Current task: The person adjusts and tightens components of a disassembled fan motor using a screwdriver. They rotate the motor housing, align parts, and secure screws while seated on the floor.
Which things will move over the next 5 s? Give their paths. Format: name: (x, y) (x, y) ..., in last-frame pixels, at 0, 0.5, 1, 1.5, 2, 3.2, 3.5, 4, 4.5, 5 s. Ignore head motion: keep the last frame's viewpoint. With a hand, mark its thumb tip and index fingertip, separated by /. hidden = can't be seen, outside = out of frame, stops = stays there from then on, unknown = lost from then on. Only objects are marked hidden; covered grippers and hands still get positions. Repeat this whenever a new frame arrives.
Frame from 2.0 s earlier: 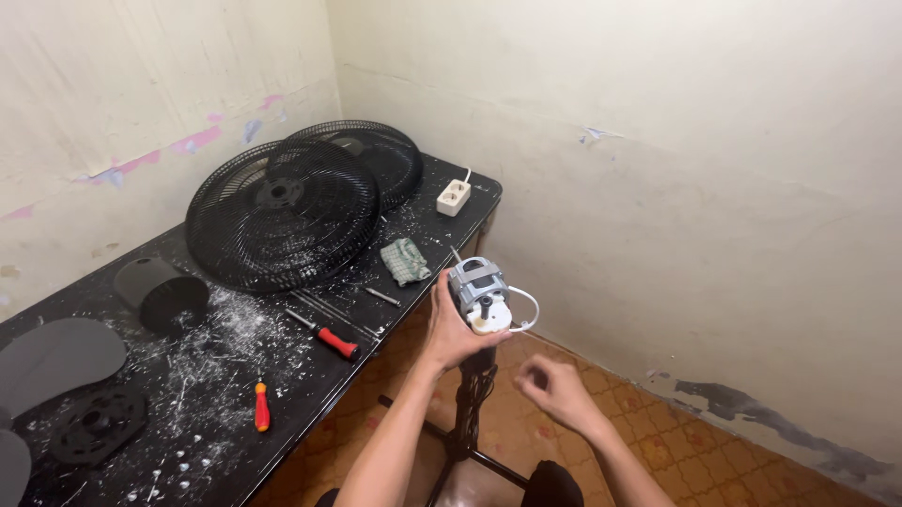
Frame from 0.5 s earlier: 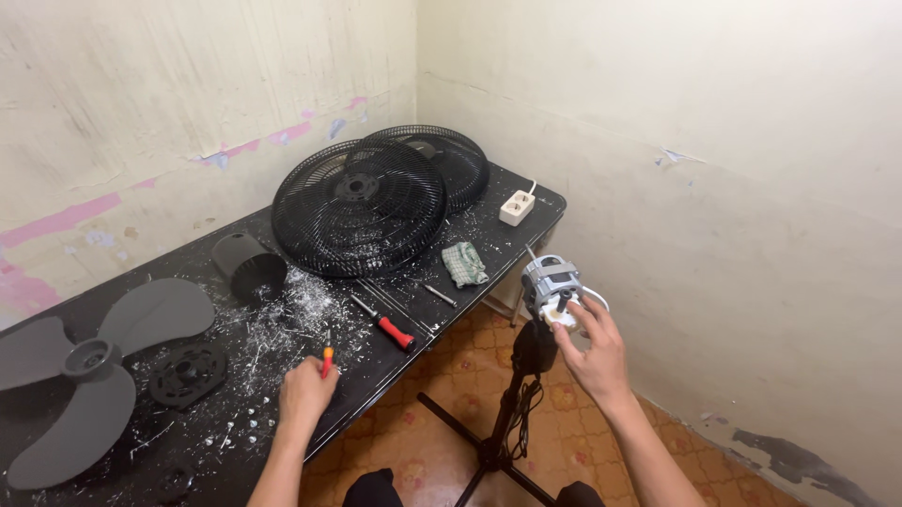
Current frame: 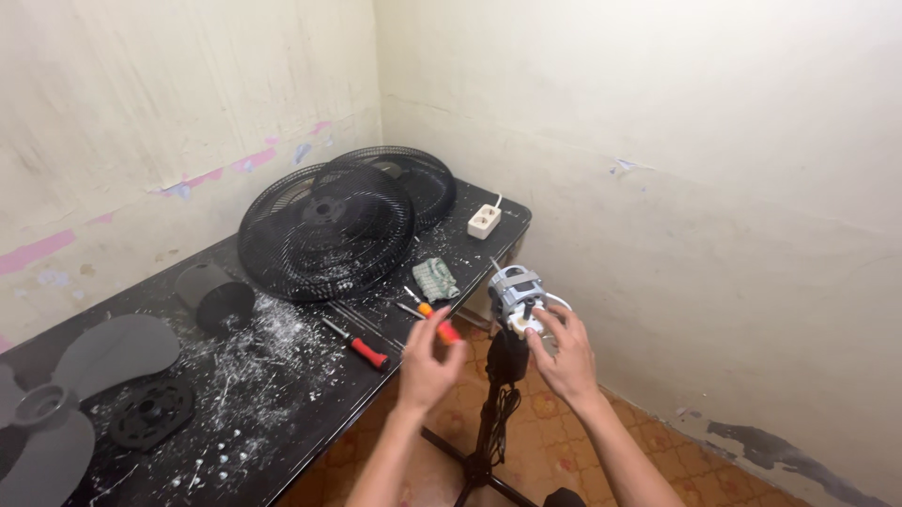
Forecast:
small red and yellow screwdriver: (433, 318) (494, 272) (500, 267) (501, 270) (577, 282) (555, 336) (555, 333) (554, 337) (558, 335) (557, 327)
left hand: (459, 341)/(447, 309) (537, 334)/(494, 259) (534, 323)/(501, 256) (540, 340)/(501, 259) (541, 342)/(524, 275) (533, 336)/(532, 279) (534, 337)/(532, 278) (535, 338)/(531, 279) stops
right hand: (530, 332)/(535, 312) (542, 330)/(534, 313) (532, 311)/(545, 284) (510, 296)/(512, 281) (583, 302)/(589, 294) (550, 363)/(555, 335) (549, 361)/(553, 333) (550, 363)/(561, 343) (549, 352)/(565, 339) (565, 358)/(561, 329)

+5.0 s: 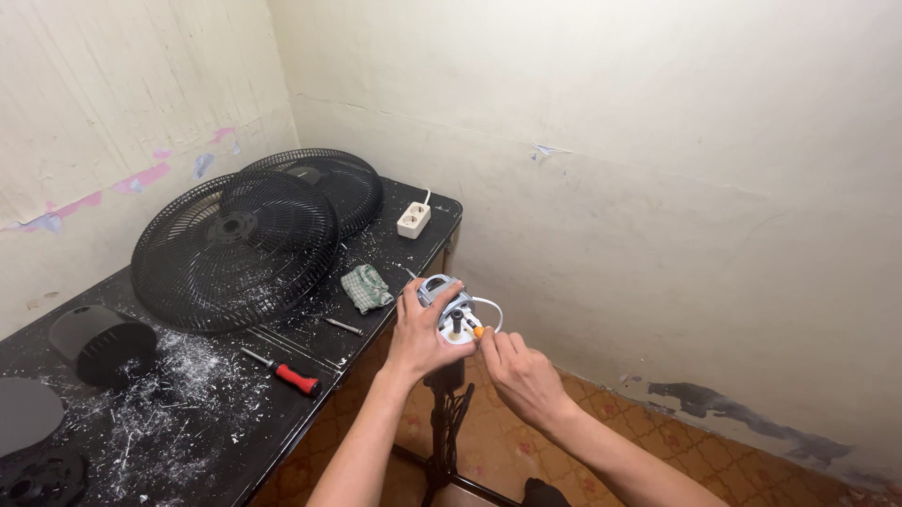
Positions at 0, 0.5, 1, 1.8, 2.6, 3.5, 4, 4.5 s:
right hand: (500, 360)/(492, 331) (489, 347)/(496, 334) (481, 332)/(481, 322) (497, 357)/(482, 325) (499, 355)/(485, 321) (491, 352)/(483, 321) (482, 330)/(481, 338) (493, 357)/(490, 324)

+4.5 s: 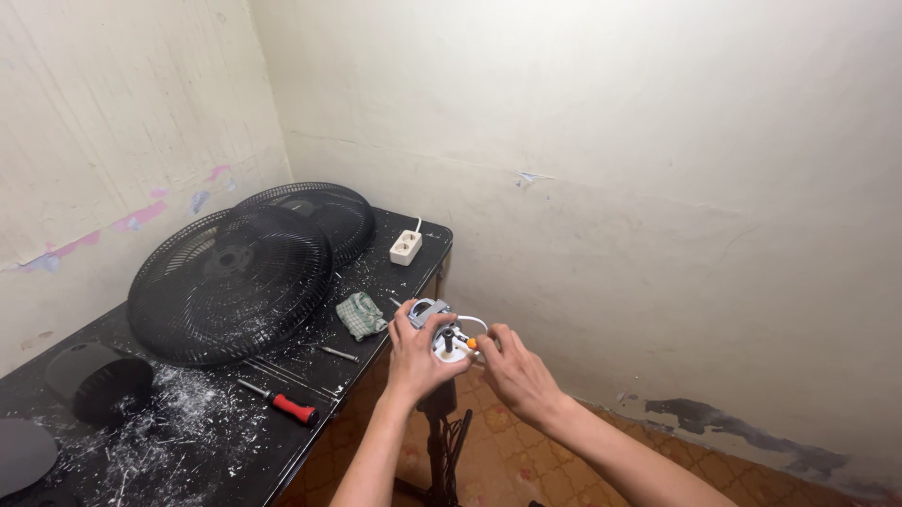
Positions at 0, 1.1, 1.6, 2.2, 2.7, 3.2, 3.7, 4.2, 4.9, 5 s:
small red and yellow screwdriver: (476, 345) (478, 350) (482, 351) (492, 389) (437, 423) (335, 382) (308, 375) stops
large red and black screwdriver: (279, 401) (279, 401) (279, 401) (279, 401) (279, 401) (279, 401) (279, 401) (279, 401) (303, 391) (330, 398)
left hand: (468, 362)/(451, 318) (470, 360)/(453, 317) (473, 363)/(456, 314) (478, 382)/(456, 315) (353, 390)/(345, 380) (246, 480)/(226, 460) (245, 487)/(227, 465) (249, 481)/(231, 462) (248, 480)/(226, 461) (248, 478)/(222, 455)
right hand: (485, 374)/(480, 341) (481, 359)/(490, 355) (484, 363)/(495, 358) (488, 399)/(489, 384) (434, 433)/(439, 415) (336, 390)/(339, 379) (309, 378)/(314, 369) (313, 373)/(318, 355) (307, 409)/(314, 390) (333, 416)/(340, 396)

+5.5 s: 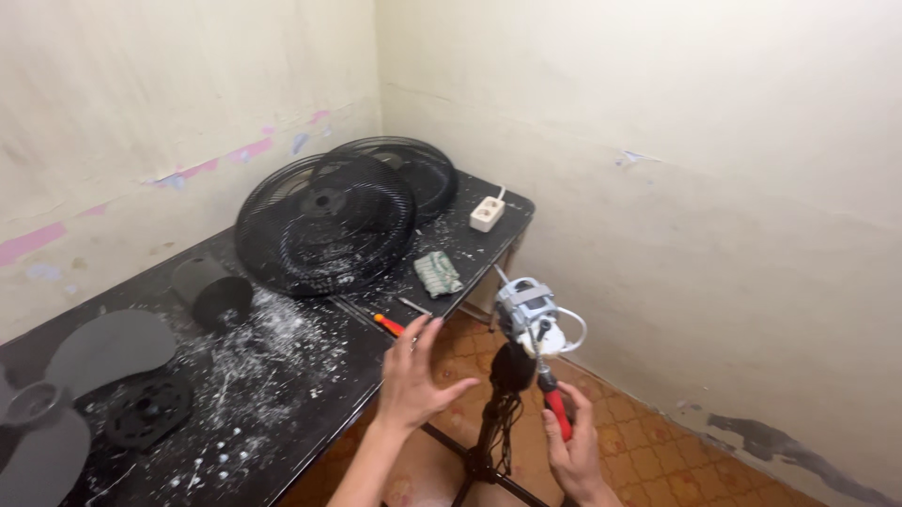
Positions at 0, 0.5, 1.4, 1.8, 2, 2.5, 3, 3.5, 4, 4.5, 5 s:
large red and black screwdriver: (550, 387) (585, 397) (572, 375) (575, 367) (582, 363) (577, 358) (589, 353) (580, 357) stops
left hand: (474, 383)/(434, 318) (550, 355)/(545, 294) (551, 344)/(544, 293) (551, 345)/(542, 293) (549, 346)/(541, 292) (549, 344)/(536, 292) (547, 343)/(537, 291) (550, 342)/(537, 290) (547, 343)/(537, 290) (548, 343)/(536, 291) (545, 345)/(538, 302)
right hand: (548, 413)/(563, 385) (588, 425)/(597, 393) (574, 407)/(579, 373) (583, 409)/(578, 369) (602, 409)/(581, 360) (590, 380)/(592, 364) (615, 387)/(601, 352) (593, 373)/(583, 361) (607, 388)/(584, 348) (578, 381)/(576, 342) (583, 376)/(585, 344)

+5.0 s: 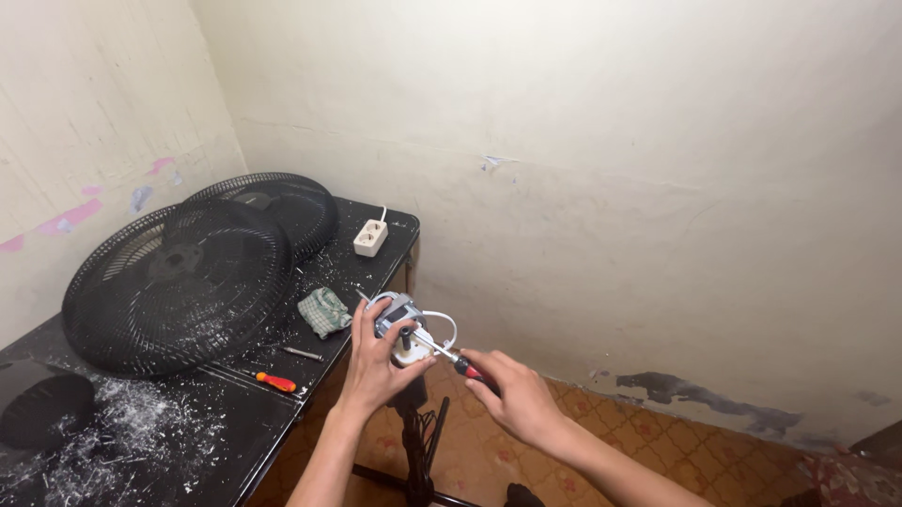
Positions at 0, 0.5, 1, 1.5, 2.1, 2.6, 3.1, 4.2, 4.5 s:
large red and black screwdriver: (464, 366) (457, 362) (469, 385) (440, 409) (339, 430) (230, 420) (215, 419) stops
left hand: (430, 361)/(412, 320) (430, 358)/(411, 321) (431, 363)/(414, 316) (400, 390)/(374, 334) (190, 502)/(184, 494) outside outside outside outside
right hand: (468, 384)/(464, 351) (486, 393)/(469, 355) (478, 403)/(471, 368) (440, 432)/(440, 396) (344, 444)/(343, 415) (240, 432)/(227, 403) (229, 430)/(223, 410) outside outside

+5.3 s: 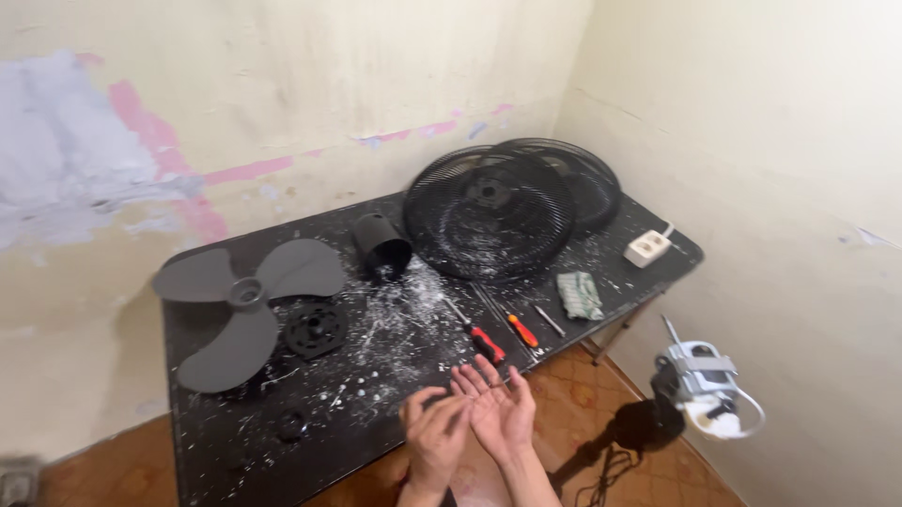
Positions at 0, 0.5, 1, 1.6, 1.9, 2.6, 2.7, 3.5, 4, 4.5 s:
fan motor on black stand: (700, 382) (700, 382) (700, 382) (700, 382) (700, 382) (700, 382) (700, 382) (698, 379) (710, 379) (681, 373)
small metal screw: (491, 421) (600, 442) (656, 486) outside outside (631, 470) (629, 473) (670, 502) outside outside
left hand: (469, 408)/(465, 400) (594, 452)/(592, 438) (637, 506)/(631, 458) outside/(673, 495) outside (626, 474)/(623, 470) (623, 478)/(623, 478) (648, 447)/(623, 374) (672, 439)/(654, 406) (664, 416)/(625, 397)
right hand: (513, 368)/(478, 359) (645, 408)/(597, 369) (706, 459)/(659, 413) (749, 500)/(706, 444) outside/(727, 458) (644, 491)/(634, 476) (639, 493)/(633, 478) outside outside outside/(686, 503)

